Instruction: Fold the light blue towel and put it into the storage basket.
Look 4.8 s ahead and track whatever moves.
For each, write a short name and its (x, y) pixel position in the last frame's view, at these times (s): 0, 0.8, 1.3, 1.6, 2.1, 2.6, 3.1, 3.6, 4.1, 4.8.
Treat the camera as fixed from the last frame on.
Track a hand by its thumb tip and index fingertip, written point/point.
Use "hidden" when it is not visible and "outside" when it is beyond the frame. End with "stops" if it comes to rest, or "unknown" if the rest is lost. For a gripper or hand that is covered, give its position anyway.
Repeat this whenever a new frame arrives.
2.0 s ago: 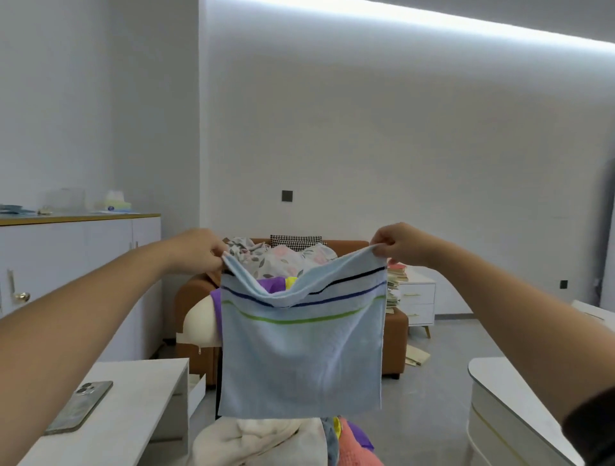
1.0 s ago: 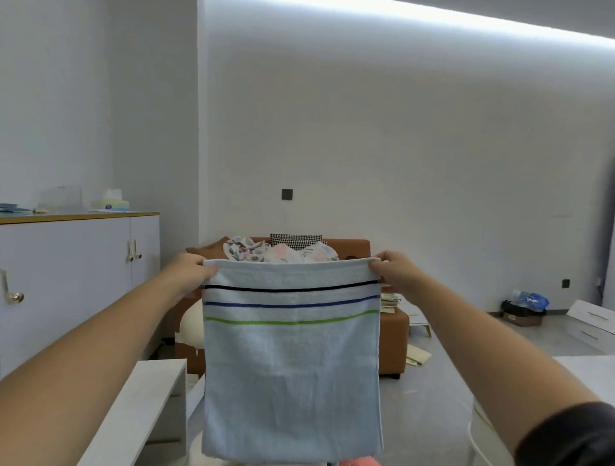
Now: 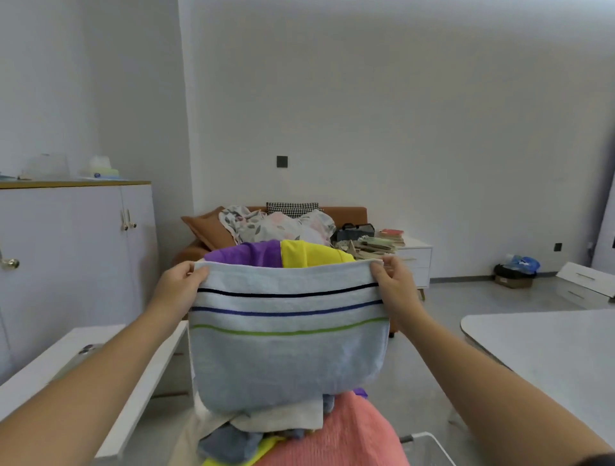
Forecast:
light blue striped towel: (289, 334) (287, 429) (287, 428) (286, 420) (283, 435) (283, 437) (284, 441) (284, 431) (288, 414) (290, 368)
left hand: (206, 265)/(213, 275) (222, 376)/(224, 391) (224, 381)/(228, 392) (216, 368)/(222, 376) (215, 384)/(221, 390) (231, 398)/(227, 409) (224, 395)/(226, 397) (221, 382)/(215, 382) (217, 358)/(214, 371) (215, 303)/(215, 313)
right hand: (372, 259)/(371, 263) (356, 370)/(355, 378) (353, 374)/(353, 383) (360, 362)/(358, 370) (354, 376)/(352, 384) (349, 388)/(351, 399) (349, 384)/(347, 395) (357, 376)/(360, 375) (362, 356)/(362, 362) (375, 339)/(376, 342)

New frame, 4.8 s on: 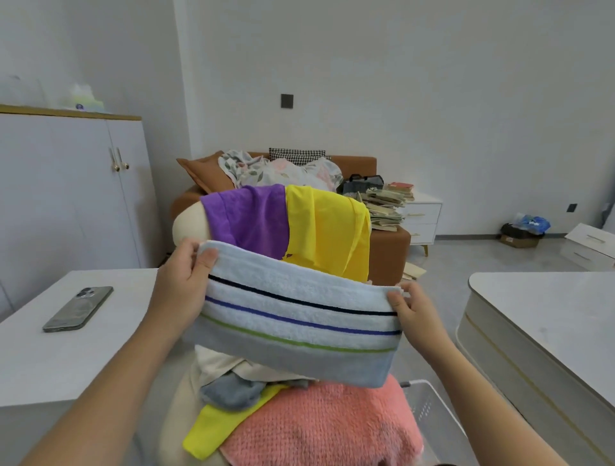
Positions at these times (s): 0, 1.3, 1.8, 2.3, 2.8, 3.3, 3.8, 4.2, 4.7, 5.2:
light blue striped towel: (296, 317) (315, 281) (292, 308) (290, 334) (291, 353) (291, 346) (291, 356) (296, 315) (305, 269) (297, 334)
left hand: (210, 244)/(211, 255) (274, 183)/(275, 186) (248, 184)/(257, 201) (258, 252)/(260, 258) (255, 300)/(261, 293) (257, 285)/(261, 280) (256, 305)/(259, 304) (273, 229)/(276, 232) (268, 181)/(272, 184) (262, 264)/(268, 263)
right hand: (390, 291)/(390, 293) (361, 195)/(346, 188) (339, 209)/(328, 212) (323, 264)/(317, 258) (333, 305)/(326, 298) (330, 292)/(328, 290) (326, 304)/(323, 303) (336, 235)/(330, 234) (343, 180)/(333, 183) (322, 262)/(323, 268)

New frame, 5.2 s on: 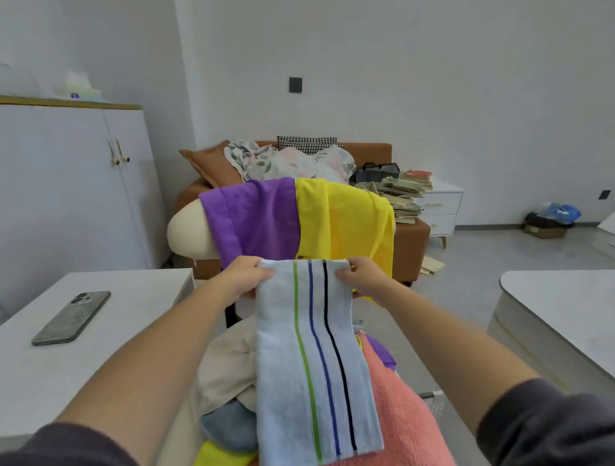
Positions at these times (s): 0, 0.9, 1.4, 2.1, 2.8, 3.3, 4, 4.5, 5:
light blue striped towel: (311, 357) (314, 389) (315, 380) (342, 364) (350, 355) (334, 369) (315, 367) (317, 337) (321, 380)
left hand: (270, 275)/(277, 274) (272, 334)/(262, 337) (279, 310)/(277, 311) (284, 319)/(292, 307) (304, 286)/(317, 290) (292, 298)/(312, 321) (284, 337)/(287, 334) (273, 323)/(275, 300) (294, 363)/(288, 355)
right hand: (339, 271)/(340, 278) (351, 325)/(348, 348) (342, 304)/(342, 307) (379, 295)/(377, 299) (386, 280)/(372, 293) (359, 296)/(349, 306) (345, 342)/(334, 350) (358, 336)/(348, 306) (360, 347)/(352, 331)

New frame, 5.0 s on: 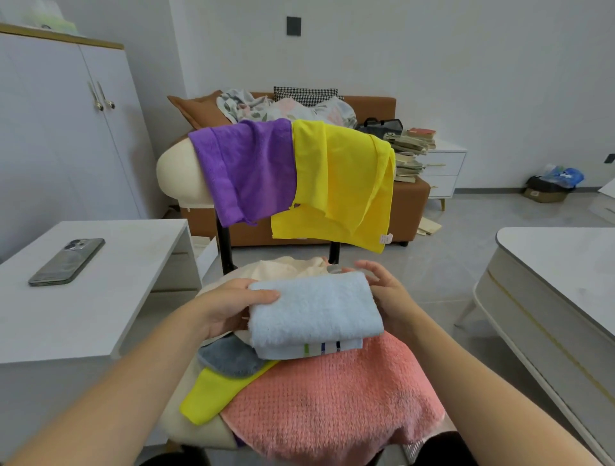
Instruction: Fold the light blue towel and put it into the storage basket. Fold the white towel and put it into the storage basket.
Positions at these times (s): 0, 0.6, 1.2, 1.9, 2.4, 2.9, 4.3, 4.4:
light blue striped towel: (315, 314) (320, 305) (423, 259) (451, 316) (427, 369) (416, 386) hidden hidden
cream white towel with red lettering: (274, 271) (274, 271) (274, 271) (274, 271) (274, 271) (274, 271) (282, 300) (273, 302)
left hand: (288, 296)/(283, 292) (282, 259)/(272, 268) (385, 226)/(402, 253) (417, 302)/(400, 303) unknown
right hand: (355, 286)/(348, 270) (354, 277)/(350, 271) (470, 223)/(468, 228) (475, 317)/(474, 320) (448, 369)/(446, 357) (432, 418)/(430, 388) (383, 296)/(362, 276) (350, 295)/(332, 275)

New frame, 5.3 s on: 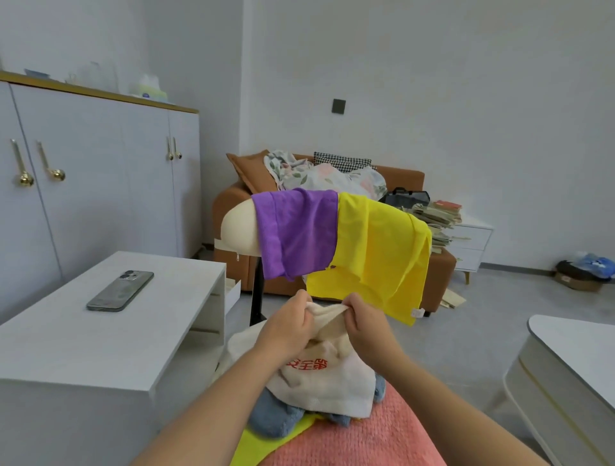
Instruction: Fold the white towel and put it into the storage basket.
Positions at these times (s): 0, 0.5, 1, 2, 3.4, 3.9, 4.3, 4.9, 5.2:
cream white towel with red lettering: (312, 360) (326, 319) (326, 288) (334, 252) (400, 74) (403, 58) (371, 164) (342, 317) (335, 368)
left hand: (311, 306)/(311, 308) (269, 248)/(274, 249) (340, 161)/(348, 166) (357, 135)/(338, 142) unknown
right hand: (346, 307)/(343, 312) (379, 224)/(373, 227) (372, 189)/(366, 200) (433, 81)/(427, 107) outside outside (511, 9)/outside (445, 229)/(434, 233) (429, 351)/(419, 358)

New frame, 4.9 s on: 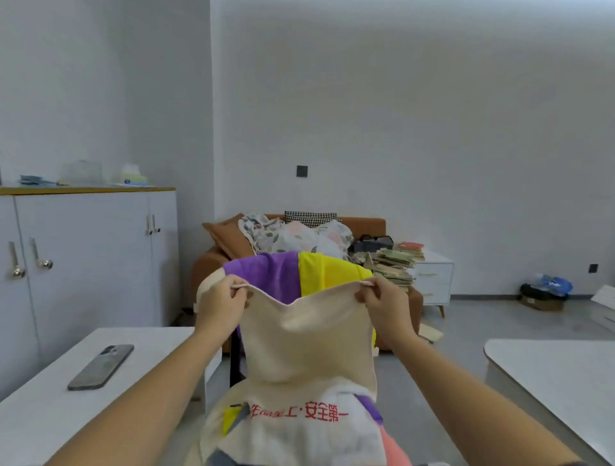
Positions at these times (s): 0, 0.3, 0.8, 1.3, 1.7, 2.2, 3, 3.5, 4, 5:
cream white towel with red lettering: (307, 370) (306, 430) (306, 424) (293, 380) (280, 389) (289, 390) (285, 387) (285, 387) (285, 386) (299, 383)
left hand: (241, 289)/(250, 288) (239, 396)/(248, 394) outside/(282, 396) (272, 388)/(266, 367) (315, 386)/(308, 394) (317, 391)/(323, 390) (325, 386)/(325, 389) (322, 396)/(321, 393) (329, 392)/(326, 395) (287, 383)/(286, 385)
right hand: (366, 286)/(359, 289) (371, 388)/(362, 395) (348, 458)/(344, 406) (348, 386)/(337, 376) (340, 389)/(329, 376) (347, 388)/(341, 369) (346, 367)/(336, 374) (343, 370)/(342, 367) (345, 369)/(340, 367) (353, 365)/(350, 357)

